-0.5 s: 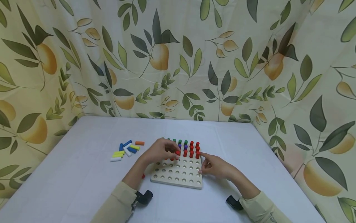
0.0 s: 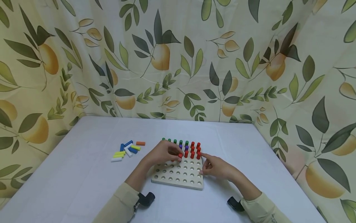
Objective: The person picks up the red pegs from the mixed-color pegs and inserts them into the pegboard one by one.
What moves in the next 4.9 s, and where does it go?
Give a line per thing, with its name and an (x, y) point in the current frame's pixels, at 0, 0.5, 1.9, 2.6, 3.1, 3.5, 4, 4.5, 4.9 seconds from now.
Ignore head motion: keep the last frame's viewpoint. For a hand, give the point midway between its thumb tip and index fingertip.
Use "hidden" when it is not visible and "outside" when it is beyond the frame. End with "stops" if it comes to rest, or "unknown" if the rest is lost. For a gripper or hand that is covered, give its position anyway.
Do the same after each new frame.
left hand: (188, 157) (188, 156) (187, 155) (168, 151) (155, 158) (146, 160) (146, 166) stops

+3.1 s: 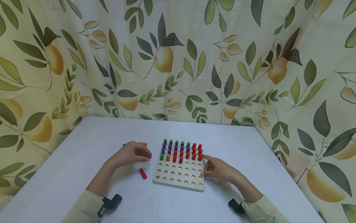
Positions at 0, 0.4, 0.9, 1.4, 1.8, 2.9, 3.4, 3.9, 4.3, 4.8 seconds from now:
red peg: (143, 174) (143, 174) (143, 174) (143, 174) (143, 174) (142, 169) (143, 169) (143, 170) (146, 165) (157, 158)
left hand: (157, 158) (148, 160) (148, 166) (148, 167) (149, 168) (150, 164) (150, 170) (151, 171) (153, 167) (164, 160)

